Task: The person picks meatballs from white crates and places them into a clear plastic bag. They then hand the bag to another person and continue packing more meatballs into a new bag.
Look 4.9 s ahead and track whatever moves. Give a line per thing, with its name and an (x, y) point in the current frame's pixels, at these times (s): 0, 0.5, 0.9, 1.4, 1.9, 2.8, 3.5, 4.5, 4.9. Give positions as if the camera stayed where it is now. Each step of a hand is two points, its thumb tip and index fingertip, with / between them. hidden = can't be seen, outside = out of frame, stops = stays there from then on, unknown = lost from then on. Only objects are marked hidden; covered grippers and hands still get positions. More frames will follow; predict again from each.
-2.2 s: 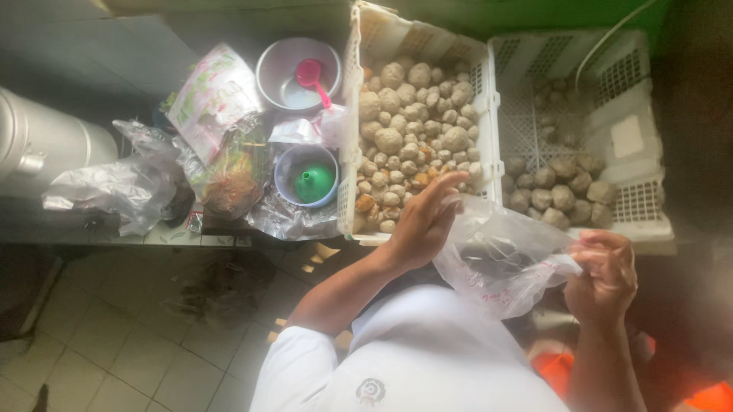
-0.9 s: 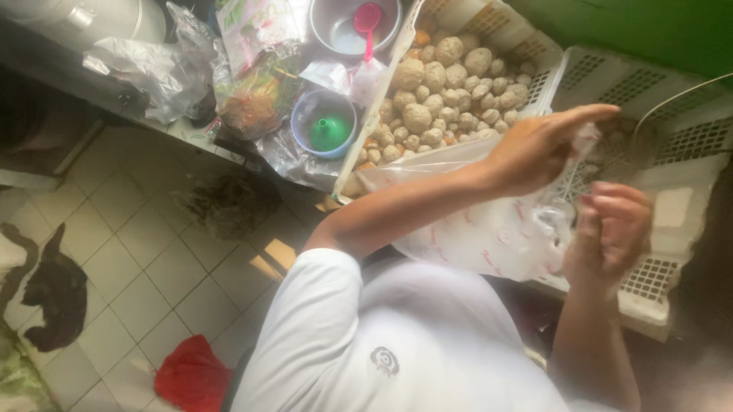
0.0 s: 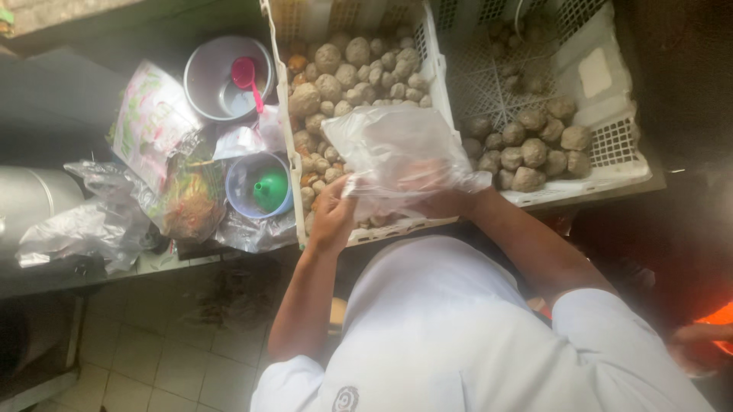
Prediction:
clear plastic bag: (399, 158) (406, 158) (392, 150) (381, 158) (379, 169) (376, 166) (377, 146) (375, 159) (364, 158)
round beige meatball: hidden hidden hidden hidden hidden hidden hidden (526, 161) (477, 142)
left hand: (362, 181)/(373, 180) (405, 189)/(408, 189) (387, 142)/(380, 118) (442, 225)/(450, 221) (411, 377)/(422, 353) (374, 376)/(355, 349) (380, 142)/(332, 99) (364, 140)/(364, 140) (357, 140)/(361, 136)
right hand: (401, 198)/(388, 185) (421, 149)/(418, 141) (418, 121)/(426, 95) (407, 162)/(410, 148) (395, 160)/(394, 154) (404, 156)/(393, 147) (384, 148)/(387, 128) (511, 176)/(518, 158) (493, 137)/(470, 121)

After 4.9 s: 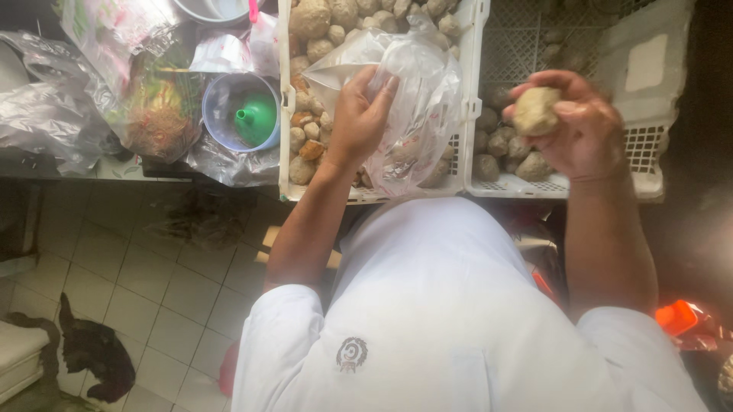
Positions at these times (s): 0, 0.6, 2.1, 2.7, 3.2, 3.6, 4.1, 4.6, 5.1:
clear plastic bag: (401, 105) (408, 88) (399, 77) (398, 82) (395, 87) (394, 84) (398, 85) stops
round beige meatball: hidden hidden (426, 115) (413, 90) (408, 122) (426, 124) (427, 120) hidden hidden
round beige meatball: hidden hidden hidden hidden hidden (489, 106) (418, 88) (430, 81) (427, 88)
round beige meatball: hidden hidden hidden hidden (489, 169) (489, 169) (489, 169) (495, 153) (501, 137)
left hand: (397, 82)/(402, 78) (373, 82)/(380, 77) (369, 90)/(379, 81) (366, 91)/(376, 80) (354, 95)/(359, 79) (364, 95)/(372, 74) (357, 96)/(360, 71) (362, 99)/(363, 65) (365, 104)/(367, 66)
right hand: (557, 109)/(534, 84) (510, 97)/(507, 88) (419, 128)/(443, 91) (427, 99)/(437, 89) (478, 132)/(485, 117) (497, 107)/(481, 83) (445, 122)/(448, 86) (499, 169)/(484, 158) (483, 164)/(476, 128)

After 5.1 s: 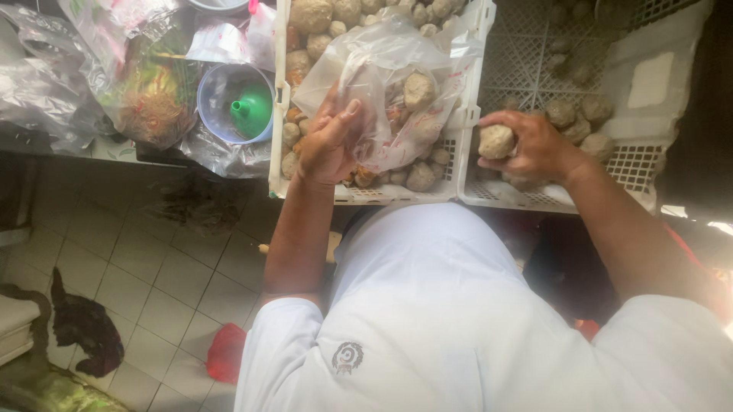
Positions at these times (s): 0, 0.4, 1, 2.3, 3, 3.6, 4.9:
round beige meatball: (419, 90) (432, 81) (423, 86) hidden hidden hidden hidden
round beige meatball: hidden (632, 91) (575, 90) hidden hidden hidden hidden
left hand: (355, 106)/(358, 65) (352, 112)/(349, 79) (347, 106)/(344, 64) (350, 106)/(350, 62) (338, 98)/(334, 46) (334, 97)/(330, 58) (345, 111)/(340, 44)
right hand: (476, 168)/(471, 131) (443, 117)/(448, 88) (559, 97)/(563, 73) (480, 127)/(471, 99) (496, 155)/(496, 124) (492, 141)/(498, 114) (498, 142)/(492, 128)

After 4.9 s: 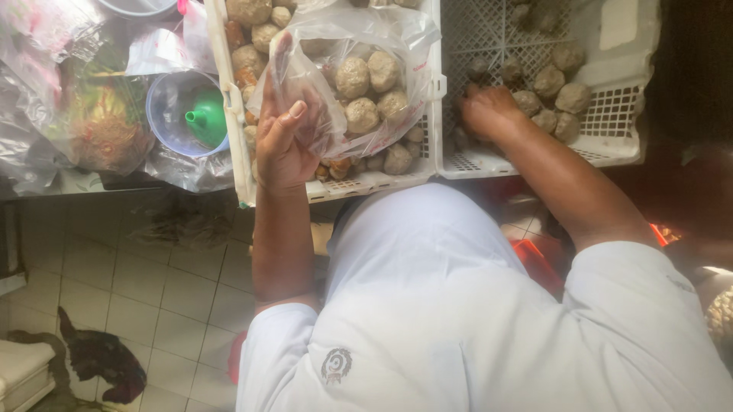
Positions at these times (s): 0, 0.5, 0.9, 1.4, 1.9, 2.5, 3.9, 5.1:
clear plastic bag: (349, 82) (344, 84) (349, 88) (345, 88) (336, 92) (353, 86) (341, 88) (336, 92)
round beige meatball: hidden (471, 104) (360, 60) (344, 76) (339, 90) hidden hidden hidden
left hand: (304, 112)/(289, 39) (306, 107)/(288, 37) (320, 109)/(306, 37) (296, 107)/(269, 30) (300, 119)/(279, 45) (307, 126)/(279, 50) (295, 125)/(268, 48) (302, 120)/(279, 43)
right hand: (472, 120)/(464, 105) (461, 106)/(455, 99) (381, 64)/(375, 50) (464, 143)/(451, 128) (414, 100)/(402, 81) (488, 149)/(493, 133) (492, 149)/(476, 141) (397, 69)/(393, 55)

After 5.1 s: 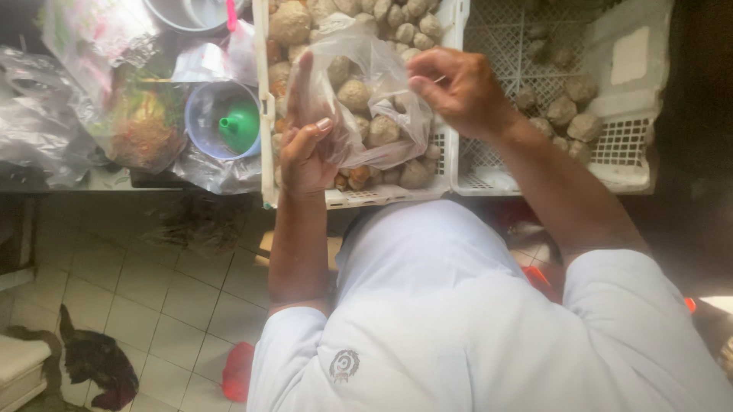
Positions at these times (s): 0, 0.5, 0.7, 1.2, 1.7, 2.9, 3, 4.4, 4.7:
round beige meatball: hidden hidden hidden hidden hidden hidden hidden (551, 143) (510, 133)
left hand: (327, 128)/(308, 54) (329, 127)/(304, 50) (321, 128)/(298, 52) (316, 128)/(293, 49) (326, 138)/(299, 62) (327, 131)/(302, 51) (326, 132)/(298, 50) stops
right hand: (418, 83)/(413, 70) (507, 137)/(501, 122) (479, 140)/(473, 124) (409, 91)/(398, 83) (526, 132)/(529, 119) (506, 94)/(506, 86) (518, 140)/(525, 124) (536, 105)/(542, 90) (541, 153)/(549, 137)

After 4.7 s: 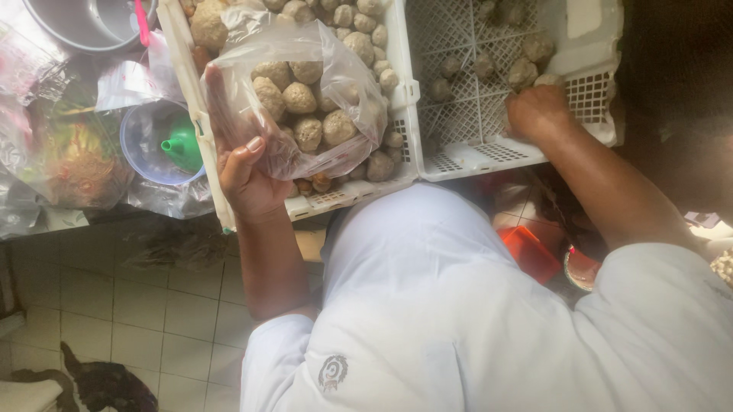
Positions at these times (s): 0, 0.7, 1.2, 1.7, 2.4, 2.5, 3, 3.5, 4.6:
round beige meatball: (471, 116) (295, 110) hidden hidden hidden hidden hidden hidden hidden
round beige meatball: hidden (541, 102) (541, 102) (501, 108) (412, 121) (340, 141) hidden hidden hidden
round beige meatball: hidden (533, 123) (533, 123) (533, 123) (533, 123) (533, 123) (533, 123) (480, 110) hidden
left hand: (261, 147)/(215, 62) (259, 151)/(218, 69) (251, 143)/(225, 84) (258, 153)/(198, 71) (259, 147)/(214, 68) (259, 144)/(215, 65) (255, 139)/(197, 60) (246, 140)/(194, 61) (249, 147)/(199, 70)
right hand: (512, 127)/(519, 109) (327, 116)/(318, 87) (436, 146)/(432, 125) (540, 103)/(556, 95) (428, 105)/(404, 96) (373, 119)/(346, 108) (490, 71)/(496, 61) (473, 114)/(476, 99) (511, 90)/(516, 61)

